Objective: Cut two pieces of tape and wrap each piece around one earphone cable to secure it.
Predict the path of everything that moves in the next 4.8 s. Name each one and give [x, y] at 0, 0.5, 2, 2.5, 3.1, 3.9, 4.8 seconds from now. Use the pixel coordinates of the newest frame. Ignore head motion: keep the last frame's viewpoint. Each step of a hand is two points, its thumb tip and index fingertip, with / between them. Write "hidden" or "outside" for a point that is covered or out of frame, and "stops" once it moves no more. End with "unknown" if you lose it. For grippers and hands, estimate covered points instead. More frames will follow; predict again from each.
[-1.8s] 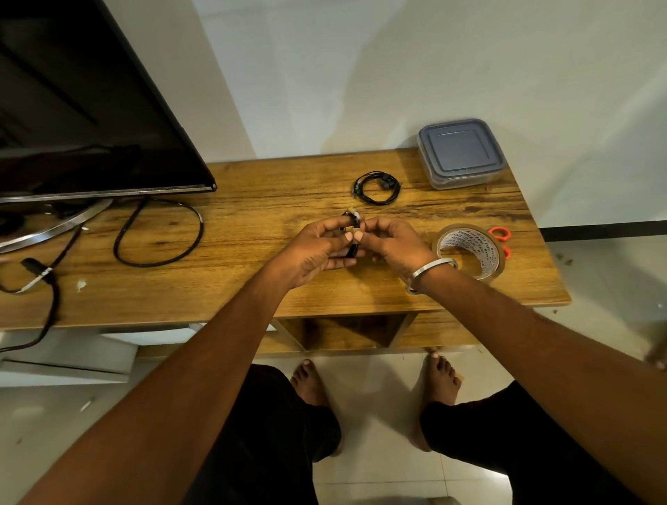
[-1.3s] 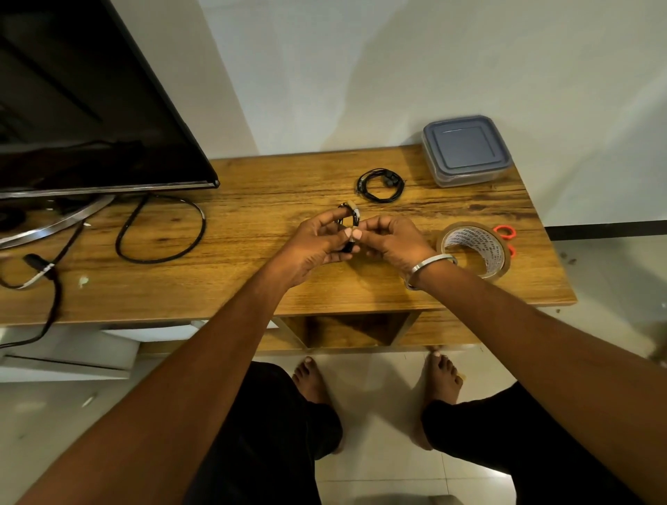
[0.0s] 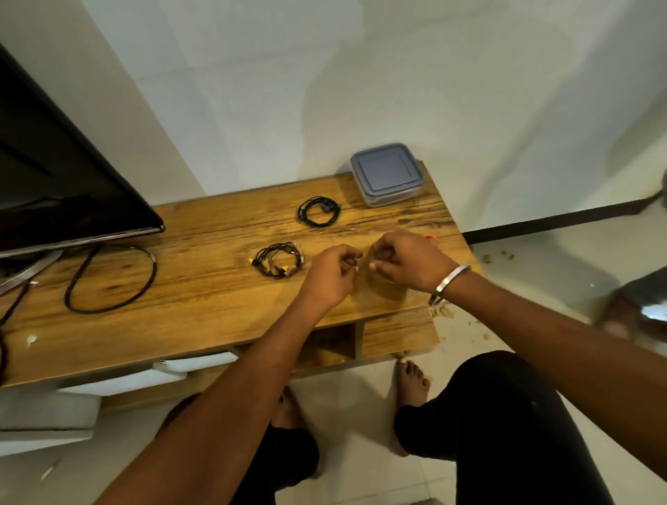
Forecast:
brown tape roll: [388, 277] [397, 255] [383, 253] [383, 254] [379, 254] [384, 254] [385, 256]
red-handled scissors: [429, 237] [429, 237] [429, 237] [429, 237] [413, 247] [418, 240] [417, 244]
left hand: [352, 266]/[360, 256] [378, 283]/[365, 250] [370, 236]/[367, 220] [370, 237]/[371, 215] [364, 236]/[368, 214] [369, 231]/[380, 213] [371, 235]/[381, 209]
right hand: [371, 262]/[373, 254] [382, 269]/[381, 257] [398, 263]/[391, 262] [412, 255]/[395, 249] [418, 249]/[424, 239] [433, 247]/[427, 242] [416, 263]/[414, 263]

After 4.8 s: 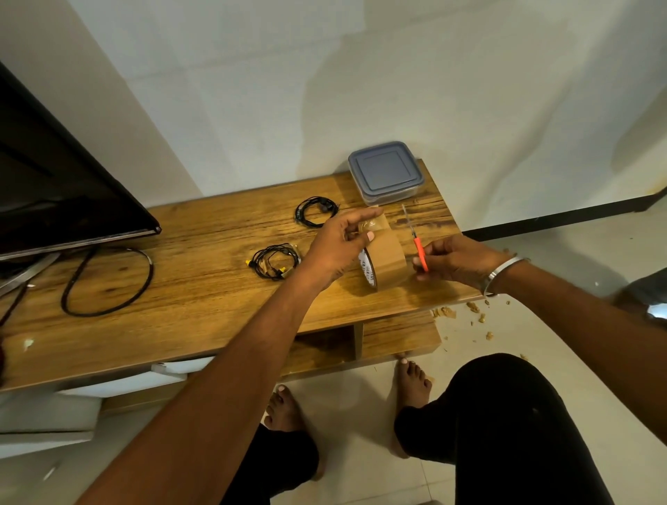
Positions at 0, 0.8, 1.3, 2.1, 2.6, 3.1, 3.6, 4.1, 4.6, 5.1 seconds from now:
red-handled scissors: [417, 245] [429, 237] [425, 225] [413, 221] [409, 221] [408, 222] [442, 247] [434, 258] stops
piece of brown tape: hidden hidden hidden hidden hidden [379, 213] [364, 204] [358, 204] [349, 201] [340, 214]
left hand: [370, 236]/[379, 210] [372, 235]/[380, 207] [376, 238]/[385, 208] [386, 231]/[389, 207] [386, 232]/[390, 208] [385, 235]/[388, 204] [373, 231]/[371, 196] [366, 231]/[364, 196] [360, 229]/[352, 193] [361, 238]/[348, 206]
right hand: [416, 264]/[414, 264] [431, 257]/[438, 253] [433, 245]/[444, 233] [429, 237]/[440, 221] [423, 233]/[436, 219] [422, 229]/[432, 220] [447, 258]/[468, 252] [411, 242]/[415, 234] [388, 262]/[381, 256] [382, 257]/[391, 250]

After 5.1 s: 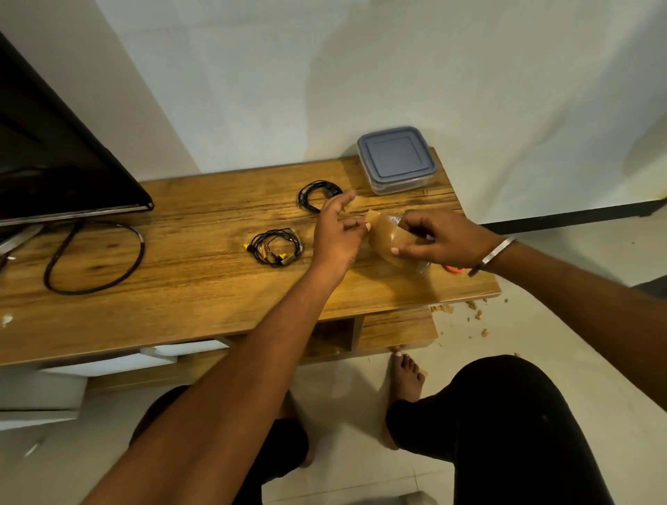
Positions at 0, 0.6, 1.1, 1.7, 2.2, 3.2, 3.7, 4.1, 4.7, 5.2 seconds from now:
black coiled earphones: [319, 196] [319, 196] [319, 196] [319, 196] [319, 196] [319, 196] [325, 198] [322, 195] [321, 218] [327, 225]
piece of brown tape: [347, 200] [338, 218] [325, 217] [319, 219] [325, 214] [369, 208] [367, 213] [362, 211] [330, 217] [328, 222]
left hand: [368, 228]/[356, 192] [355, 245]/[343, 210] [328, 237]/[314, 196] [323, 236]/[309, 196] [329, 228]/[317, 192] [319, 217]/[323, 196] [317, 208]/[321, 203] [321, 202]/[319, 200] [314, 208]/[332, 205] [318, 221]/[335, 214]
right hand: [392, 249]/[401, 242] [382, 272]/[384, 249] [346, 213]/[344, 206] [325, 210]/[326, 207] [330, 212]/[331, 202] [370, 205]/[370, 203] [371, 205]/[372, 203] [370, 204]/[370, 203] [339, 211]/[338, 214] [333, 213]/[334, 216]

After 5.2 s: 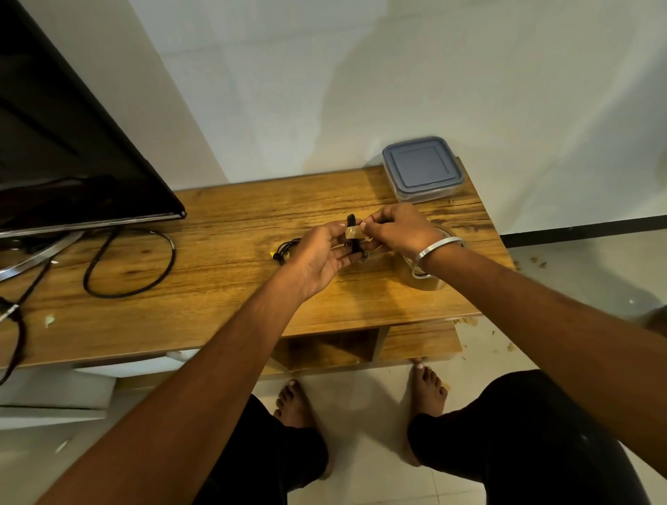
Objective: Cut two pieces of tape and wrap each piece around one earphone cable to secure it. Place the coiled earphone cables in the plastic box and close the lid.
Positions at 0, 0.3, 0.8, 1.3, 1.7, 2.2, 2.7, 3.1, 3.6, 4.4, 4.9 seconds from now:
black and yellow coiled earphones: [288, 252] [288, 252] [288, 252] [288, 252] [288, 252] [288, 252] [288, 252] [288, 252] [304, 251] [260, 231] [251, 229]
black coiled earphones: [354, 234] [356, 235] [357, 235] [357, 232] [356, 231] [355, 229] [356, 232] [356, 232] [343, 238] [297, 227] [304, 220]
left hand: [344, 231]/[361, 224] [352, 226]/[366, 223] [353, 237]/[367, 224] [357, 235]/[366, 219] [356, 235]/[364, 216] [357, 235]/[361, 213] [355, 236]/[352, 228] [348, 233]/[355, 226] [314, 265]/[318, 255] [263, 242]/[269, 233] [283, 230]/[285, 217]
right hand: [360, 223]/[361, 225] [361, 224]/[361, 227] [362, 230]/[362, 227] [362, 230]/[365, 227] [359, 230]/[375, 216] [359, 226]/[353, 228] [356, 230]/[352, 230] [351, 227]/[351, 231] [343, 249]/[345, 252] [307, 229]/[300, 226] [314, 215]/[315, 207]

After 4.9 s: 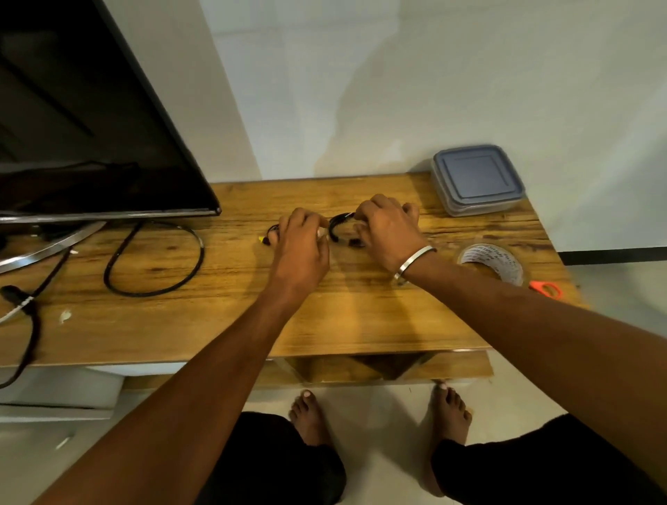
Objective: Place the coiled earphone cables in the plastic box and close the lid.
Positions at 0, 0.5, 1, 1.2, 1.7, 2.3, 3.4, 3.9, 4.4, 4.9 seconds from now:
black and yellow coiled earphones: [287, 233] [290, 235] [290, 235] [290, 235] [290, 235] [290, 235] [290, 235] [290, 235] [290, 235] [299, 241]
clear plastic box: [478, 200] [478, 200] [466, 197] [450, 194] [393, 274] [378, 299] [382, 280] stops
gray-blue plastic lid: [477, 175] [477, 175] [471, 171] [456, 168] [398, 246] [390, 280] [421, 215] [478, 202] [460, 204] [444, 211]
left hand: [323, 237]/[326, 223] [433, 181]/[430, 177] [437, 184]/[429, 183] [415, 184]/[409, 182] [339, 262]/[352, 253] [343, 310]/[334, 285] [344, 314]/[340, 299] [331, 301]/[335, 294] [277, 232]/[266, 221] [284, 229]/[275, 228]
right hand: [359, 223]/[358, 214] [522, 182]/[535, 170] [512, 185]/[511, 188] [498, 184]/[497, 185] [436, 260]/[446, 254] [393, 303]/[409, 265] [418, 221]/[424, 215] [526, 190]/[522, 198] [503, 164]/[496, 171] [454, 211]/[473, 191]

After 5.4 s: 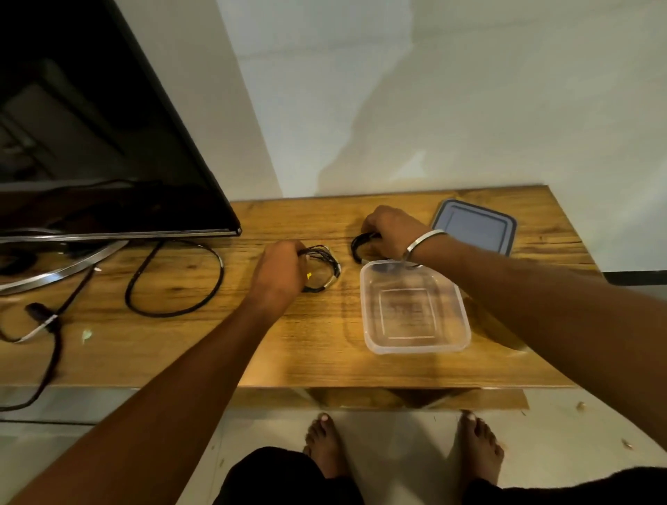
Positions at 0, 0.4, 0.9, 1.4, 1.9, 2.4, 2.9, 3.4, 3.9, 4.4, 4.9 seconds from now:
black and yellow coiled earphones: [317, 268] [319, 261] [374, 242] [411, 303] [398, 315] [398, 315] [398, 315] [398, 315] [398, 315] hidden hidden
black coiled earphones: [366, 247] [373, 241] [448, 181] [505, 195] [450, 247] [406, 303] [410, 310] [410, 310] [410, 310] hidden hidden
gray-blue plastic lid: [474, 229] [474, 229] [474, 229] [474, 229] [474, 229] [474, 229] [474, 229] [472, 233] [472, 208] [420, 297] [418, 308]
left hand: [303, 252]/[307, 254] [305, 245]/[306, 253] [355, 225]/[359, 232] [396, 288]/[398, 294] [368, 282]/[379, 268] [355, 286]/[356, 270] [355, 291]/[356, 279] [359, 292]/[357, 279] [359, 297]/[354, 280] [362, 290]/[359, 283] [369, 302]/[354, 279]
right hand: [368, 243]/[365, 229] [386, 218]/[386, 219] [457, 156]/[452, 156] [501, 154]/[487, 151] [434, 221]/[433, 205] [426, 293]/[414, 278] [472, 252]/[466, 240] [452, 257]/[461, 238] [506, 189]/[501, 176] [464, 287]/[456, 274] [455, 307]/[461, 280]

